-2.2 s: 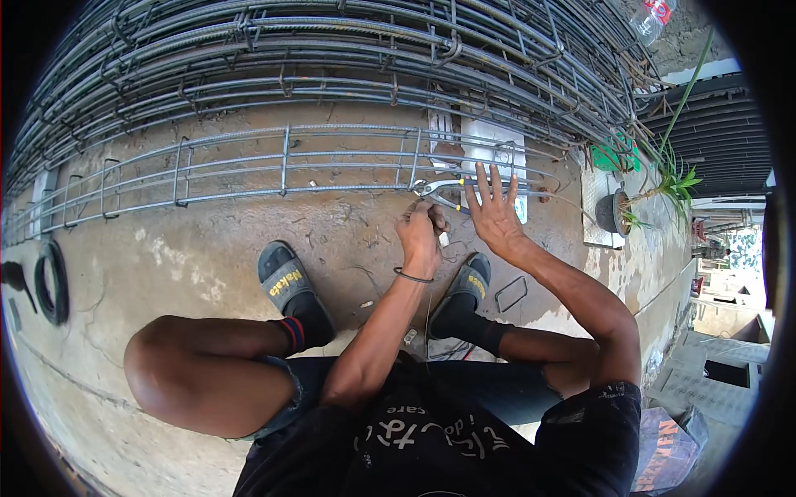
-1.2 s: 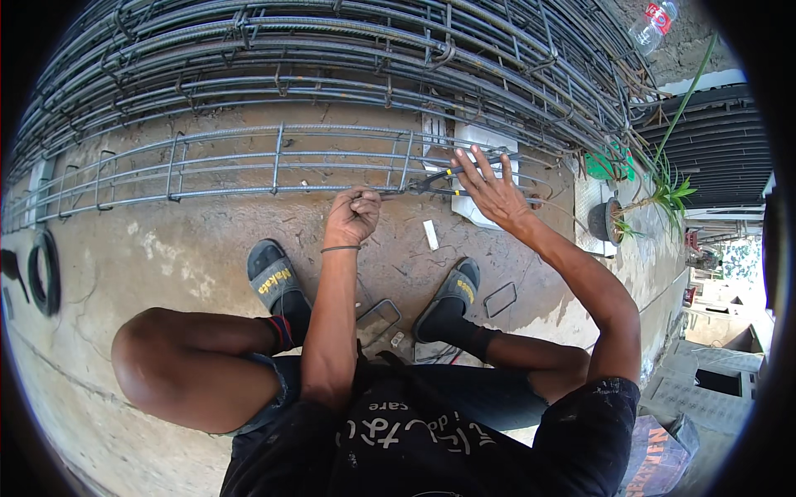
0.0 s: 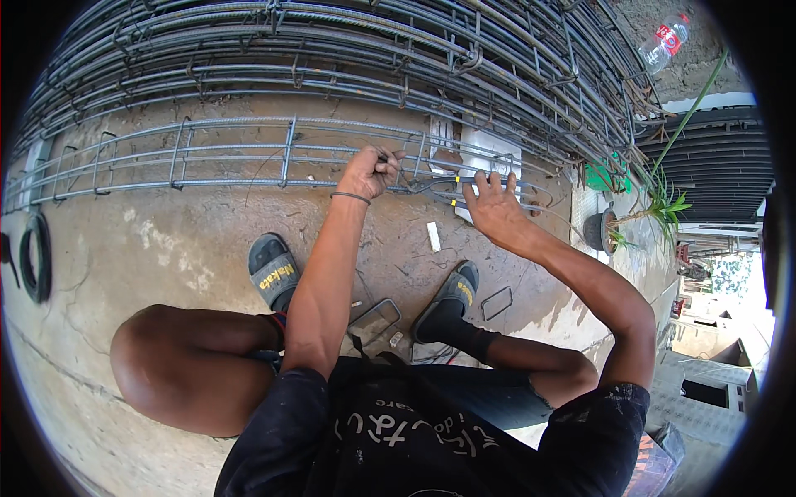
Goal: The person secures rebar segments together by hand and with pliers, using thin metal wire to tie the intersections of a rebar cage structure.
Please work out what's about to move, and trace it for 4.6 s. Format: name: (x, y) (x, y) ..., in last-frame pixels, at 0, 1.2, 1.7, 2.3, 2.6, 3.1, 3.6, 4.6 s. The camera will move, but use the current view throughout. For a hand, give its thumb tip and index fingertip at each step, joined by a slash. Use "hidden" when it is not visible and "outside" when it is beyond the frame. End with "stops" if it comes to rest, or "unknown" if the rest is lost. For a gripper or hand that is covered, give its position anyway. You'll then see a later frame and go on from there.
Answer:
thin tie wire: (392, 165) (396, 162) (399, 162) (400, 161) (400, 161) (402, 161) (401, 161) (405, 183)
left hand: (390, 156)/(402, 153) (392, 153)/(405, 151) (397, 154)/(411, 152) (396, 153)/(409, 151) (398, 153)/(410, 151) (400, 153)/(411, 151) (400, 153)/(410, 151) (397, 169)/(398, 177)
right hand: (481, 209)/(474, 187) (484, 201)/(475, 178) (481, 194)/(475, 176) (482, 194)/(476, 175) (481, 192)/(477, 177) (481, 192)/(479, 181) (478, 187)/(475, 171) (486, 207)/(481, 207)

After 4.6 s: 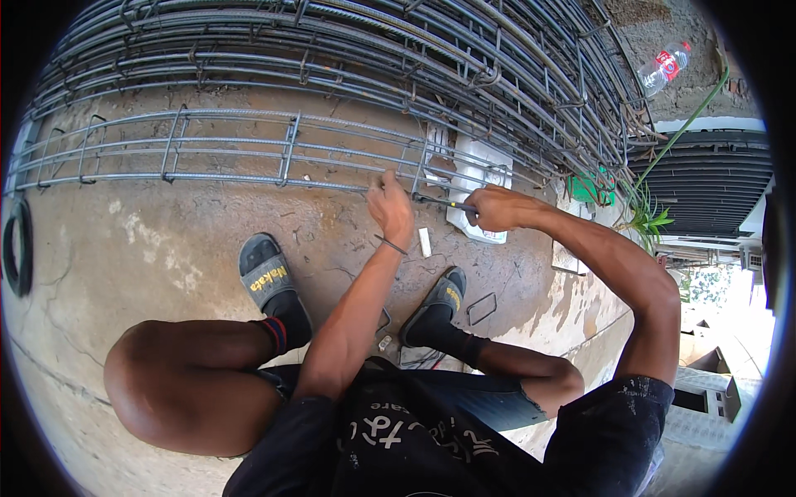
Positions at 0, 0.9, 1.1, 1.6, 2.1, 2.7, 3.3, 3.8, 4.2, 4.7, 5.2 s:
blue-handled pliers with yellow bands: (445, 204) (457, 194) (461, 233) (469, 198) (464, 207) (450, 228) (454, 215) (455, 208) (455, 252) (501, 245) (433, 231)
thin tie wire: (400, 189) hidden hidden hidden hidden hidden hidden hidden hidden (397, 206) (401, 209)
left hand: (393, 174)/(392, 182) (427, 177)/(433, 185) (443, 199)/(452, 204) (443, 180)/(450, 187) (438, 184)/(441, 195) (427, 198)/(440, 198) (433, 187)/(441, 193) (436, 183)/(448, 186) (452, 235)/(443, 243) (400, 212)/(395, 205) (405, 216)/(400, 201)
right hand: (479, 216)/(474, 216) (487, 208)/(491, 196) (465, 256)/(474, 259) (485, 215)/(489, 203) (486, 235)/(492, 219) (464, 248)/(463, 242) (483, 223)/(483, 198) (492, 219)/(493, 194) (473, 281)/(467, 270) (517, 274)/(511, 271) (445, 260)/(439, 252)

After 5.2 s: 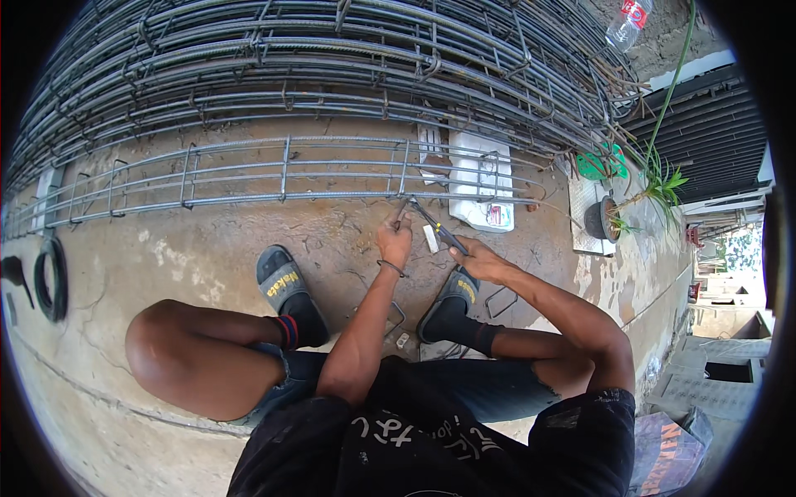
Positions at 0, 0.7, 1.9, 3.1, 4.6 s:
blue-handled pliers with yellow bands: (438, 226) (417, 235) (543, 275) (546, 335) (546, 335)
red-handled pincers: (455, 353) (455, 353) hidden (446, 352) (506, 357)
left hand: (408, 215)/(403, 202) (406, 211)/(405, 205) (465, 227)/(466, 212) (448, 206)/(445, 201) (654, 273)/(700, 247)
right hand: (449, 251)/(444, 245) (429, 256)/(414, 255) (537, 291)/(539, 286) (440, 340)/(442, 336) (688, 321)/(678, 318)

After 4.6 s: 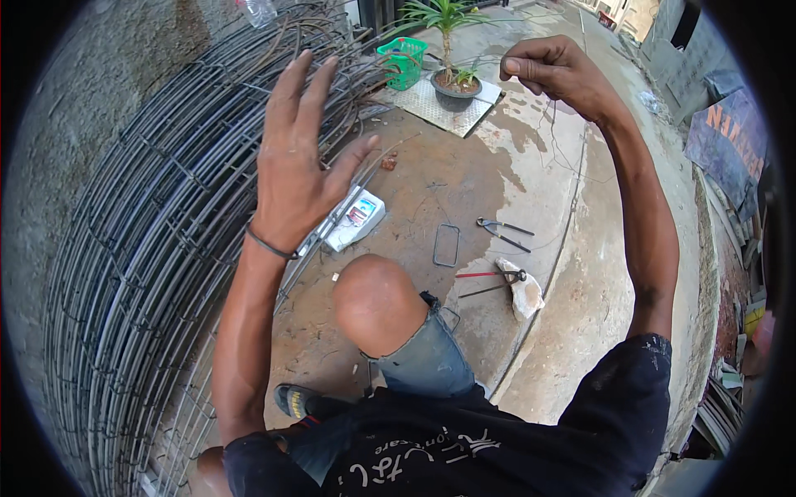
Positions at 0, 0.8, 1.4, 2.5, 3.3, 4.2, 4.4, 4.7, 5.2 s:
blue-handled pliers with yellow bands: (501, 231) (501, 231) (501, 231) (501, 231) (486, 215) (296, 229) (330, 173) (488, 1) (335, 359)
thin tie wire: (550, 124) (386, 229) (316, 277) (336, 274) (308, 295) (300, 299) (305, 327) (321, 370) (266, 387)
left hand: (368, 138)/(334, 67) (293, 286)/(293, 278) (296, 295)/(293, 291) (296, 286)/(301, 280) (274, 315)/(274, 313) (298, 324)/(299, 305) (304, 349)/(308, 337) (314, 376)/(317, 374) (264, 388)/(264, 383)
right hand: (508, 74)/(510, 85) (469, 220)/(460, 222) (337, 252)/(342, 263) (375, 272)/(376, 290) (499, 228)/(502, 217) (316, 226)/(331, 237) (346, 147)/(352, 146) outside (341, 358)/(363, 353)

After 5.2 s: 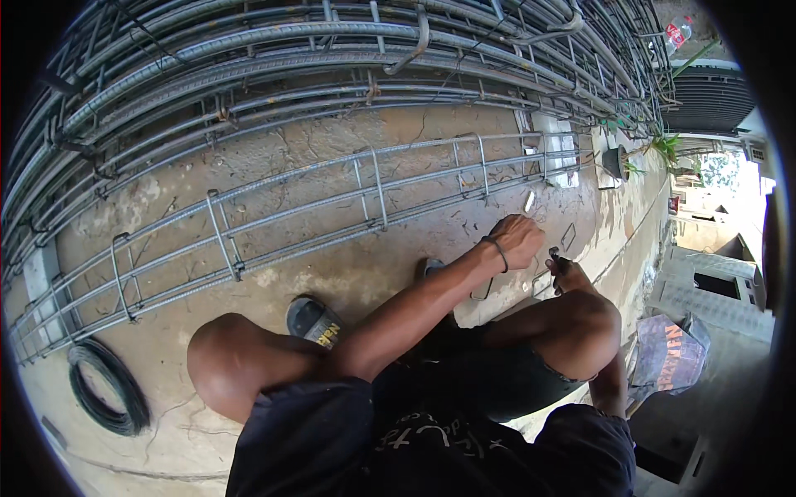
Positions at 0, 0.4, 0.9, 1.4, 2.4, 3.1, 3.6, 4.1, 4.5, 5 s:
thin tie wire: (537, 255) (485, 233) (569, 240) (507, 159) (411, 167) (396, 221) (373, 135) (414, 143) (408, 147) (394, 154)
left hand: (521, 250)/(522, 245) (482, 238)/(475, 234) (544, 173)/(543, 147) (475, 155)/(473, 160) (352, 141)/(332, 151) (359, 142)/(346, 143) (365, 159)/(338, 131) (392, 144)/(382, 139) (412, 149)/(400, 146) (388, 156)/(382, 154)
right hand: (549, 263)/(555, 270) (494, 247)/(486, 243) (649, 224)/(641, 219) (728, 237)/(729, 220) (463, 182)/(453, 182) (452, 259)/(442, 256) (414, 101)/(395, 112) (443, 139)/(431, 143) (414, 155)/(409, 152) (401, 165)/(405, 161)

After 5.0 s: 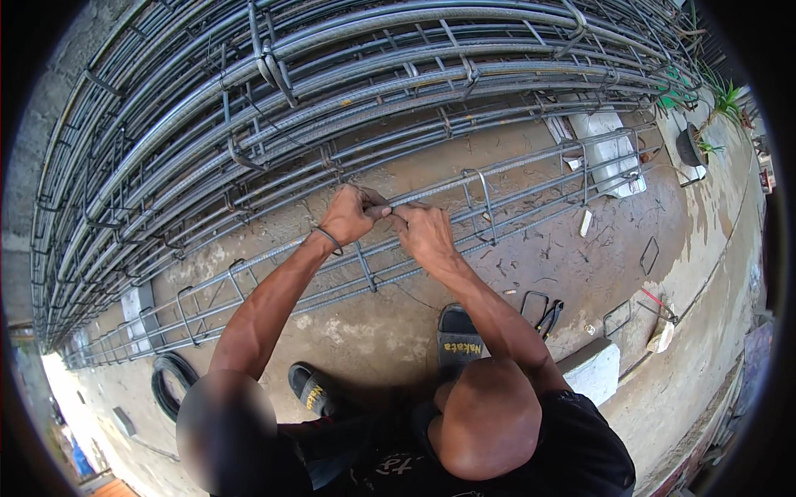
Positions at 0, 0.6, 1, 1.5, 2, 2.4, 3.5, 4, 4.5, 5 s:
thin tie wire: (391, 209) (381, 203) (376, 206) (369, 189) (392, 206) (384, 199) (388, 205) (338, 182) (395, 181) (388, 155)
left hand: (386, 212)/(382, 210) (382, 216)/(380, 208) (386, 217)/(373, 202) (383, 211)/(369, 194) (388, 211)/(384, 202) (386, 207)/(378, 198) (383, 210)/(380, 205) (385, 200)/(384, 189) (398, 206)/(392, 199) (403, 186)/(392, 169)
right hand: (395, 219)/(403, 213) (396, 200)/(387, 199) (391, 208)/(384, 205) (392, 176)/(390, 176) (404, 234)/(401, 215) (405, 193)/(398, 179) (394, 218)/(390, 194) (315, 169)/(309, 159) (406, 108)/(389, 109) (375, 86)/(368, 83)

